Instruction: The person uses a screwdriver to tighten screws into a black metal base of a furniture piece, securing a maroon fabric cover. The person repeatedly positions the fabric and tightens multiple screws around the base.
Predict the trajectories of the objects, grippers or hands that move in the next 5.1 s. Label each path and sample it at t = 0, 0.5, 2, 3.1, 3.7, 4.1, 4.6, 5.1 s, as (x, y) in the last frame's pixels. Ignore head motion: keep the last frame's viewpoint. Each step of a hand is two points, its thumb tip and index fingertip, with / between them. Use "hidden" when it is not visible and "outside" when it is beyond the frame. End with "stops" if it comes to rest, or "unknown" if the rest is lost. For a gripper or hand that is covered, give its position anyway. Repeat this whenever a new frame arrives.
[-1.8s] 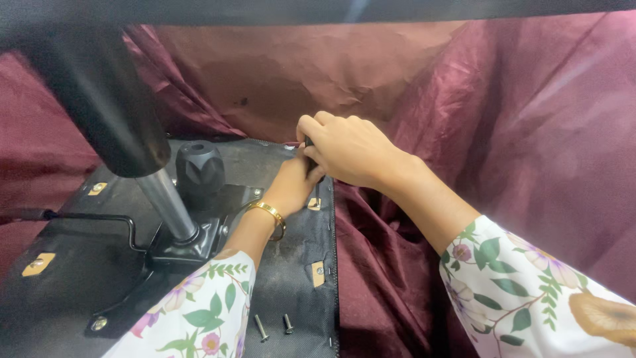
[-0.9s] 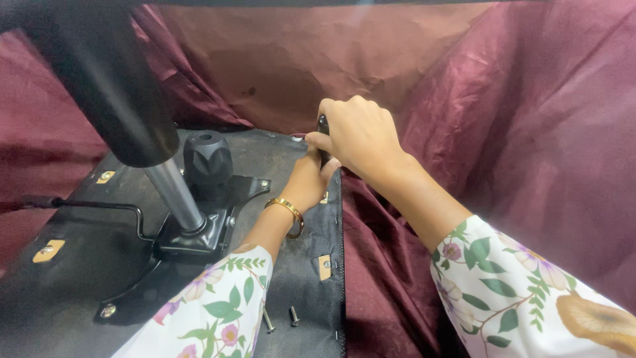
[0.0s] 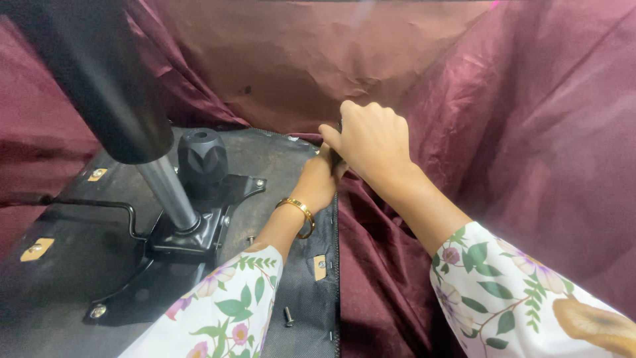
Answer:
black-handled screwdriver: (336, 154) (338, 148) (321, 141) (329, 145) (334, 141) (329, 145) (334, 148) (329, 145)
left hand: (347, 159)/(337, 143) (347, 156)/(332, 145) (345, 139)/(338, 138) (345, 148)/(332, 136) (353, 140)/(337, 135) (352, 150)/(350, 143) (356, 150)/(342, 138) (345, 143)/(339, 155)
right hand: (323, 129)/(352, 125) (333, 137)/(341, 120) (306, 129)/(335, 125) (325, 135)/(331, 122) (323, 130)/(344, 115) (317, 131)/(347, 124) (319, 138)/(354, 134) (313, 130)/(346, 130)

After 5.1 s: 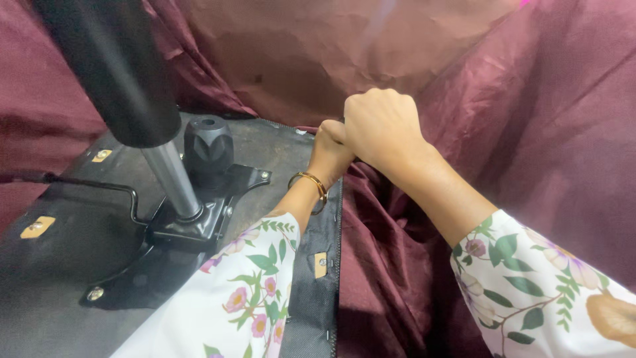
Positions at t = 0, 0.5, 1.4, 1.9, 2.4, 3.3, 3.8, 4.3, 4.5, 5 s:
left hand: (360, 138)/(354, 150) (373, 137)/(357, 131) (368, 143)/(350, 129) (367, 140)/(356, 135) (361, 144)/(349, 135) (356, 143)/(353, 149) (357, 143)/(359, 140) (362, 142)/(355, 147) (359, 142)/(354, 130) (356, 142)/(337, 123)
right hand: (333, 123)/(365, 124) (338, 123)/(369, 121) (342, 133)/(371, 121) (329, 129)/(372, 123) (330, 133)/(358, 120) (323, 142)/(343, 115) (339, 134)/(348, 124) (333, 117)/(363, 114) (324, 123)/(360, 116) (345, 140)/(333, 128)

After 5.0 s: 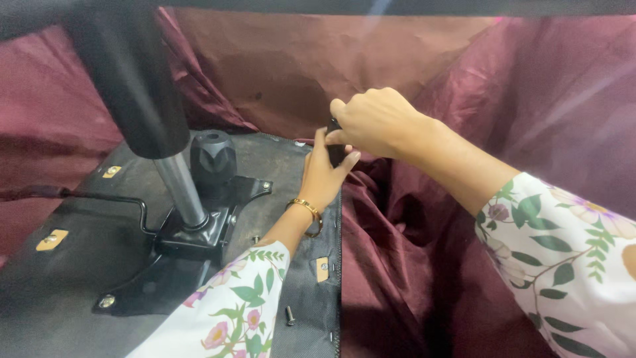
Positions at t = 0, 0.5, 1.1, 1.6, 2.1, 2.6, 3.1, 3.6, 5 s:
black-handled screwdriver: (336, 149) (337, 149) (343, 136) (357, 164) (389, 200) (325, 262) (295, 270) (289, 278) (294, 279)
silver screw: hidden hidden hidden (266, 327) (266, 327) (266, 327) (266, 327) hidden (312, 191)
left hand: (355, 154)/(337, 137) (356, 146)/(353, 152) (359, 146)/(358, 144) (326, 203)/(315, 185) (320, 277)/(312, 233) (280, 270)/(286, 259) (274, 347)/(268, 323) (275, 292)/(273, 282) (311, 282)/(295, 248)
right hand: (345, 151)/(334, 141) (327, 134)/(364, 134) (336, 145)/(354, 131) (357, 133)/(391, 145) (420, 189)/(421, 201) (320, 290)/(344, 275) (284, 316)/(300, 276) (278, 328)/(292, 282) (323, 198)/(320, 190)

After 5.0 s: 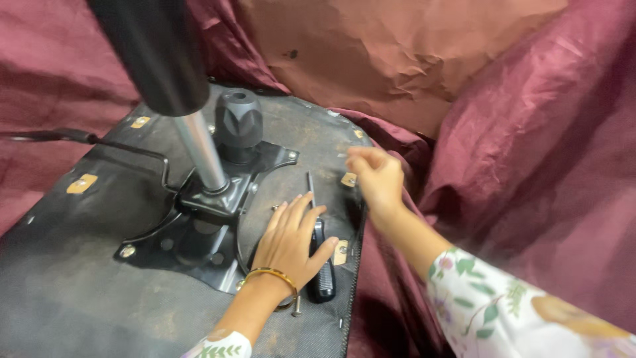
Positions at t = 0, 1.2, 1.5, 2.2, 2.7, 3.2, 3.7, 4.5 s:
silver screw: (344, 155) (366, 125) (366, 128) (357, 122) (362, 126) (361, 124) (356, 125) (348, 121)
right hand: (354, 162)/(352, 154) (372, 121)/(373, 117) (377, 123)/(367, 122) (367, 124)/(362, 117) (371, 123)/(370, 117) (372, 121)/(373, 115) (366, 121)/(367, 118) (366, 123)/(360, 113)

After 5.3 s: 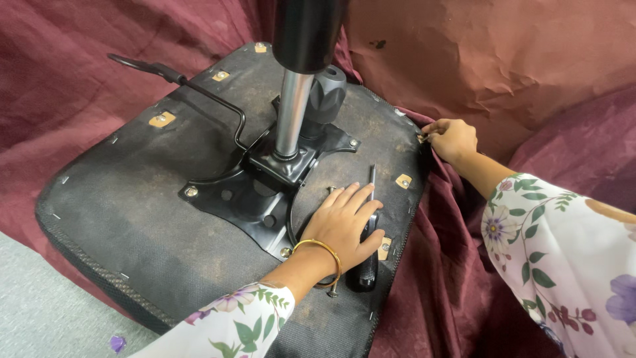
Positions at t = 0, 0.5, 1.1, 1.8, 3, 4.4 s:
black-handled screwdriver: (370, 227) (370, 227) (371, 233) (486, 150) (485, 122) (460, 101)
left hand: (380, 232)/(378, 203) (379, 233)/(378, 205) (372, 222)/(367, 201) (373, 230)/(364, 200) (372, 231)/(363, 204) (371, 232)/(363, 206)
right hand: (433, 136)/(427, 131) (446, 124)/(439, 142) (354, 287)/(383, 240) (510, 141)/(526, 130) (507, 109)/(524, 96) (467, 87)/(473, 70)

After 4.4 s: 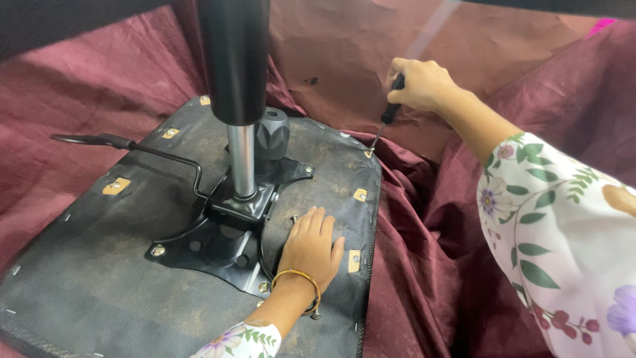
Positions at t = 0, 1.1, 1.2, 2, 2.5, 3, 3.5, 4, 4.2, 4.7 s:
right hand: (393, 98)/(395, 83) (397, 79)/(397, 66) (391, 75)/(398, 67) (394, 77)/(407, 64) (403, 74)/(406, 69) (402, 79)/(414, 60) (407, 71)/(412, 59) (407, 71)/(402, 50) (407, 73)/(395, 56) (411, 69)/(426, 62)

